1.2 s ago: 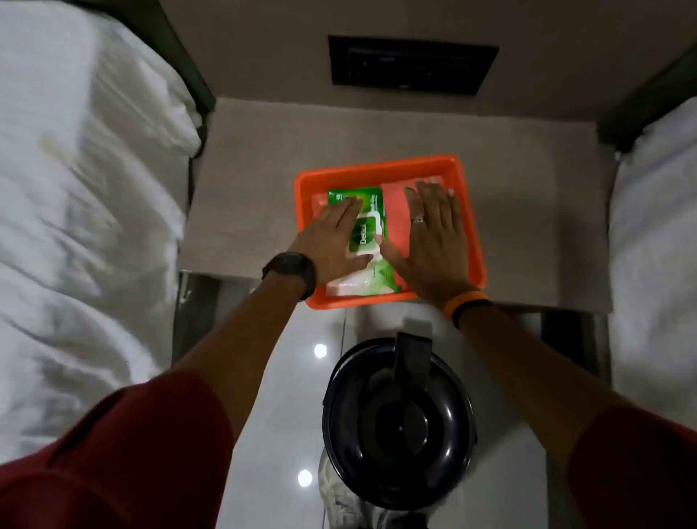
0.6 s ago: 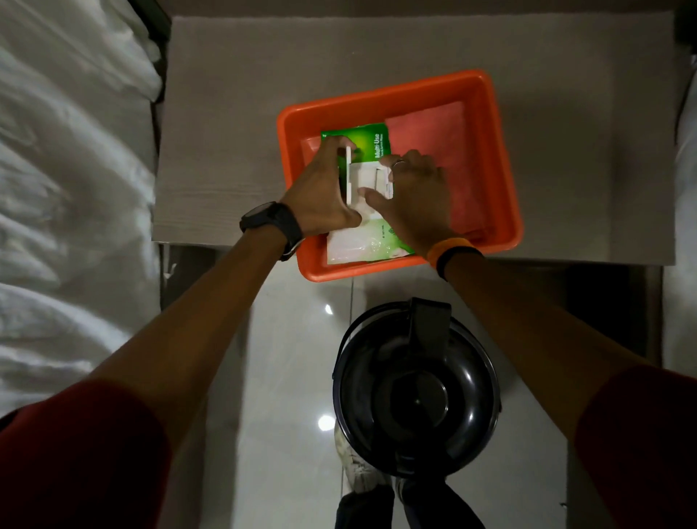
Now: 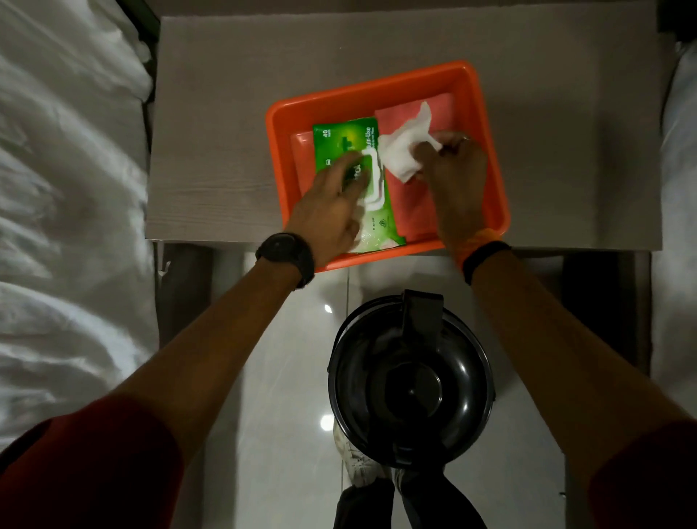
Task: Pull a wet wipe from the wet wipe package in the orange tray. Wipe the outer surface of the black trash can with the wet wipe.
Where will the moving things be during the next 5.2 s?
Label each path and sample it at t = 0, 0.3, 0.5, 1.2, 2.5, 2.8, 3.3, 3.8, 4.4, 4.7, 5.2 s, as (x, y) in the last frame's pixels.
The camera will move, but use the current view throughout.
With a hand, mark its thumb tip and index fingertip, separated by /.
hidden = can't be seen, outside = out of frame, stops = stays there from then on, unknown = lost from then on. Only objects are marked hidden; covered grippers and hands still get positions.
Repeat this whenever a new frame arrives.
green wet wipe package: (354, 185) (355, 183) (357, 184) (358, 209) stops
white wet wipe: (406, 145) (461, 194) (497, 269) (531, 395) (496, 372) (451, 412) (455, 407) (467, 408) (482, 402) (478, 383) (498, 396)
black pedal trash can: (411, 382) (411, 382) (411, 382) (401, 387) (420, 414) (413, 425) (412, 413) (417, 414) (424, 400) (426, 397) (431, 391)
left hand: (350, 221)/(361, 170) (367, 221)/(365, 193) (380, 248)/(393, 218) (485, 416)/(479, 392) (419, 439)/(417, 417) (418, 409)/(416, 394) (417, 380)/(420, 372) (428, 370)/(424, 367) (487, 377)/(463, 387) (458, 363)/(434, 393) (451, 326)/(429, 354)
right hand: (416, 149)/(420, 145) (463, 206)/(458, 185) (514, 285)/(496, 261) (534, 407)/(533, 388) (476, 387)/(482, 362) (442, 448)/(443, 405) (449, 451)/(442, 408) (466, 446)/(457, 408) (496, 418)/(486, 385) (471, 406)/(480, 379) (486, 419)/(494, 388)

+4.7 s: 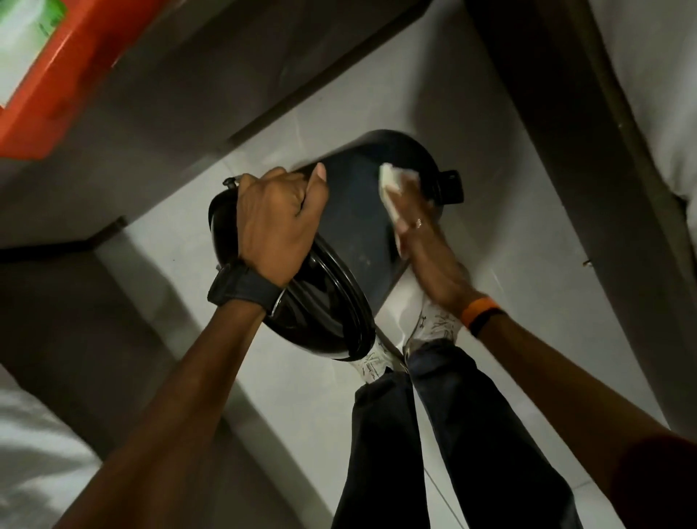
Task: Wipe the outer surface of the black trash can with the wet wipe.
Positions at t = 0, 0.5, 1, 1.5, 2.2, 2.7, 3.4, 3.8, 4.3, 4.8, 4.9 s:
white wet wipe: (395, 190) (421, 186) (400, 167) (430, 164) (444, 194) (432, 181) (395, 211) (437, 191) (426, 206) (466, 190) (477, 185)
black pedal trash can: (329, 240) (345, 234) (344, 247) (346, 241) (343, 261) (341, 252) (347, 263) (332, 251) (321, 255) (355, 222) (350, 220)
left hand: (316, 165)/(303, 221) (291, 128)/(277, 180) (308, 135)/(290, 193) (303, 104)/(293, 144) (326, 142)/(296, 205) (324, 142)/(296, 201) (371, 213)/(342, 239) (321, 149)/(283, 188) (379, 173)/(337, 195) (445, 285)/(465, 265) (427, 298)/(471, 256)
right hand: (399, 219)/(399, 185) (419, 221)/(417, 182) (394, 200)/(383, 166) (429, 180)/(426, 156) (424, 221)/(422, 189) (411, 199)/(416, 172) (398, 261)/(381, 219) (421, 220)/(433, 196) (417, 215)/(414, 207) (467, 232)/(463, 230) (474, 200)/(468, 196)

